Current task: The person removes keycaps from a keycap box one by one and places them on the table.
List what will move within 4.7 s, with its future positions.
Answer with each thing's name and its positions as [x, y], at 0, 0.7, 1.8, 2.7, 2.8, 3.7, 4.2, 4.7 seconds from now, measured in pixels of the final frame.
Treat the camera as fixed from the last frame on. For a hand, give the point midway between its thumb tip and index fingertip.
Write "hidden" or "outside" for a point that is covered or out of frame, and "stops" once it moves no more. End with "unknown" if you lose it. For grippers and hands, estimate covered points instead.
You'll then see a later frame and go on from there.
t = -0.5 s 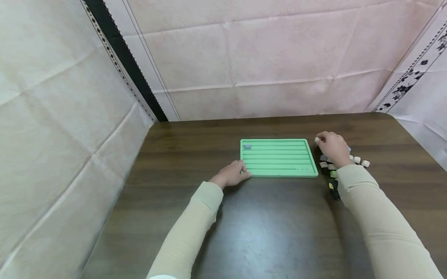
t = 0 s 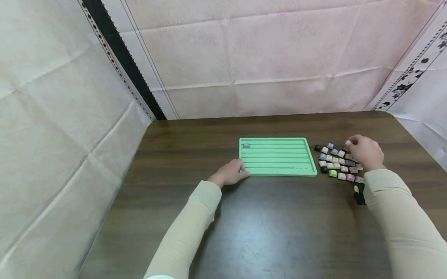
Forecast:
cream keycap: [348, 143] [354, 150] hidden [352, 152] stops
blue-grey keycap: [247, 145] [247, 145] [247, 145] [247, 145] [247, 145] [245, 145] [246, 144] [257, 139]
right hand: [346, 141] [353, 151] [324, 136] [282, 133] [277, 134] [243, 144] [244, 145] [254, 139]

